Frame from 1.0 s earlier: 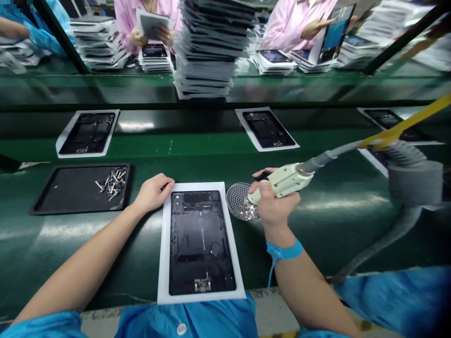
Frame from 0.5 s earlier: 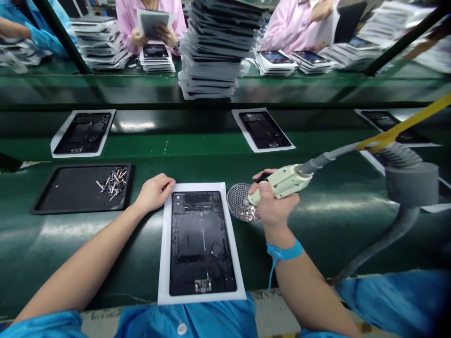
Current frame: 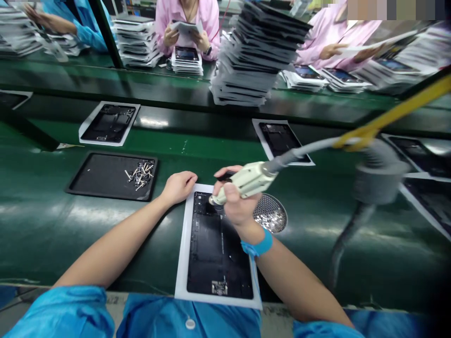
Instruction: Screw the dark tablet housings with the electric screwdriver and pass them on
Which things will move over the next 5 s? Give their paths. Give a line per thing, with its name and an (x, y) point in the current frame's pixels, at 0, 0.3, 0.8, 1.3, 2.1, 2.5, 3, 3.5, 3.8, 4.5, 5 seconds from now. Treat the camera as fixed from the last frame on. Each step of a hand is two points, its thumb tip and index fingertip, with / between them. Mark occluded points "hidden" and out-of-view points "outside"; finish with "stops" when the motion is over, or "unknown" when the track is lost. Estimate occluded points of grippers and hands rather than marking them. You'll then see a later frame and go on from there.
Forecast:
pale green electric screwdriver: (247, 181) (218, 173) (215, 173) (340, 203) (330, 204) (327, 204) (322, 215) (258, 225) (254, 226) (321, 214) (316, 209)
dark tablet housing on white sheet: (219, 245) (219, 245) (219, 245) (219, 244) (222, 204) (222, 204) (222, 203) (217, 203) (217, 203) (223, 203) (191, 146)
left hand: (194, 178)/(197, 182) (195, 179)/(196, 186) (196, 179)/(196, 186) (212, 190)/(209, 178) (216, 163)/(212, 167) (215, 164)/(212, 167) (216, 164)/(214, 167) (216, 165)/(215, 167) (216, 163)/(215, 164) (188, 193)/(184, 198) (166, 135)/(168, 139)
right hand: (223, 183)/(228, 172) (197, 176)/(201, 167) (195, 176)/(201, 167) (310, 194)/(313, 188) (297, 197)/(306, 190) (296, 196)/(304, 190) (291, 212)/(293, 197) (237, 229)/(237, 209) (229, 229)/(234, 212) (292, 209)/(295, 198) (286, 204)/(286, 196)

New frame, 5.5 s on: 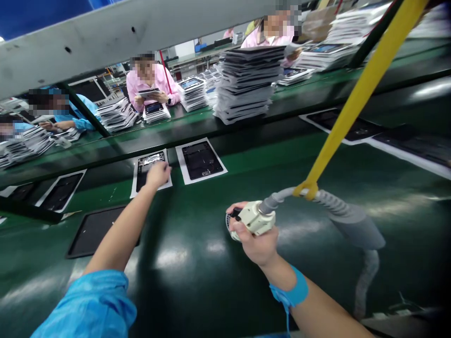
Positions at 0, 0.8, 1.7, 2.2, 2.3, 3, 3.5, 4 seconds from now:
pale green electric screwdriver: (254, 218) (257, 208) (253, 206) stops
dark tablet housing on white sheet: (151, 170) (93, 202) stops
dark tablet housing on white sheet: (201, 160) (188, 187) (201, 279) stops
small thin metallic part: hidden hidden hidden hidden hidden hidden (153, 230) (167, 227)
left hand: (169, 169)/(168, 168) (192, 207)/(193, 211) (194, 219)/(191, 212) (183, 216)/(183, 211) (159, 214)/(160, 213) (114, 227)/(117, 225) (150, 230)/(151, 231) (165, 230)/(169, 230)
right hand: (231, 220)/(231, 212) (233, 211)/(236, 203) (231, 208)/(233, 202) (231, 208)/(233, 203) (230, 209)/(233, 203) (231, 209)/(233, 208) (231, 210)/(233, 204) (231, 210)/(232, 210)

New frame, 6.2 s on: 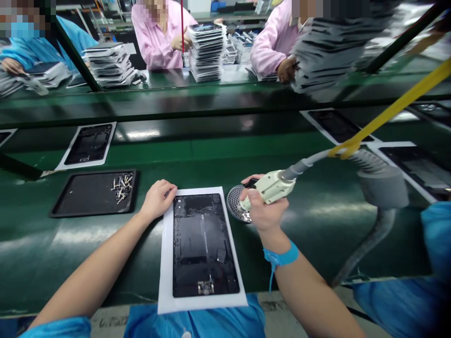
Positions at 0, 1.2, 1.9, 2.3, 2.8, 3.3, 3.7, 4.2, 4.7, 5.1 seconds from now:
pale green electric screwdriver: (271, 188) (273, 188) (184, 178) (183, 177) (286, 181) (283, 190) (279, 190) (280, 194) (221, 210) (219, 210)
dark tablet housing on white sheet: (203, 244) (203, 244) (203, 244) (203, 244) (201, 244) (200, 200) stops
left hand: (175, 189)/(177, 192) (175, 187)/(180, 188) (176, 187)/(181, 189) (176, 187)/(180, 191) (195, 195)/(191, 188) (194, 163)/(192, 166) (194, 163)/(193, 166) (195, 164)/(194, 167) (197, 165)/(196, 167) (189, 160)/(189, 159)
right hand: (245, 187)/(250, 181) (249, 184)/(253, 176) (166, 184)/(170, 182) (164, 184)/(169, 181) (263, 181)/(267, 172) (257, 189)/(263, 180) (254, 189)/(260, 180) (255, 192)/(260, 182) (202, 216)/(204, 200) (196, 219)/(201, 204)

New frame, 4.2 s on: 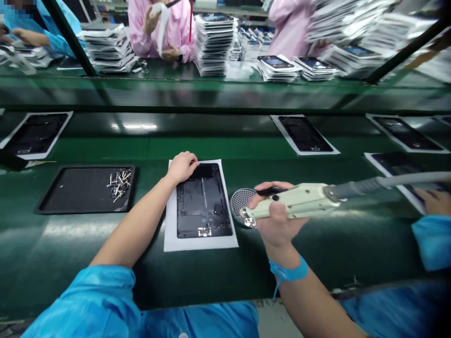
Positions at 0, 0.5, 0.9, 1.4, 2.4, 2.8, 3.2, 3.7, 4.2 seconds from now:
pale green electric screwdriver: (295, 202) (230, 216) (227, 215) (292, 197) (287, 198) (279, 196) (263, 192) (261, 188) (299, 194)
dark tablet housing on white sheet: (202, 200) (203, 200) (201, 198) (195, 196) (171, 159) (158, 136) (138, 135) stops
dark tablet housing on white sheet: (305, 134) (305, 134) (305, 134) (305, 134) (305, 134) (305, 134) (324, 120) (314, 120) (274, 159)
left hand: (197, 163)/(196, 165) (198, 163)/(197, 165) (191, 158)/(191, 157) (170, 197)/(169, 201) (162, 139)/(160, 144) (159, 117)/(154, 118) (261, 147)/(258, 147) (266, 144)/(262, 144) (203, 175)/(200, 179)
right hand: (267, 199)/(272, 187) (210, 222)/(211, 203) (202, 223)/(207, 207) (267, 197)/(268, 185) (261, 197)/(264, 188) (257, 197)/(259, 188) (254, 197)/(253, 185) (255, 198)/(255, 181) (279, 192)/(277, 183)

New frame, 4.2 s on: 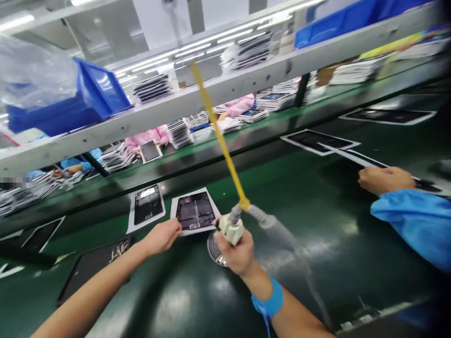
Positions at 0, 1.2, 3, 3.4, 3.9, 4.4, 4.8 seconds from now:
dark tablet housing on white sheet: (195, 211) (190, 317) (194, 316) stops
small thin metallic part: hidden hidden hidden (128, 254) (160, 260) (167, 263) hidden
left hand: (181, 230)/(180, 234) (189, 249)/(187, 254) unknown
right hand: (215, 231)/(215, 224) (213, 229)/(215, 225) (210, 230)/(215, 235) (210, 230)/(214, 231) stops

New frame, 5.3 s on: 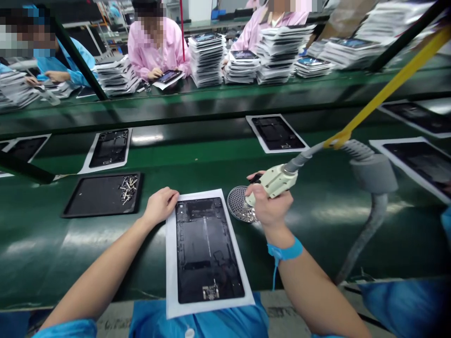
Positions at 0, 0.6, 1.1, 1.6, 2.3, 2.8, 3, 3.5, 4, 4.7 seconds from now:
pale green electric screwdriver: (274, 181) (272, 183) (241, 183) (187, 182) (213, 176) (285, 179) (286, 183) (282, 189) (280, 188) (220, 214)
dark tablet housing on white sheet: (206, 249) (206, 249) (206, 249) (206, 249) (206, 249) (207, 245) (202, 213) (201, 204) stops
left hand: (177, 194)/(178, 199) (177, 195)/(179, 200) (177, 189)/(180, 193) (175, 187)/(178, 193) (177, 190)/(181, 194) (200, 196)/(194, 199) (197, 176)/(194, 179) (194, 168)/(194, 171) stops
right hand: (251, 183)/(253, 179) (249, 183)/(253, 177) (220, 185)/(224, 177) (169, 190)/(174, 182) (192, 180)/(195, 174) (261, 178)/(267, 170) (260, 182)/(265, 175) (256, 188)/(264, 180) (256, 188)/(263, 180) (204, 222)/(205, 204)

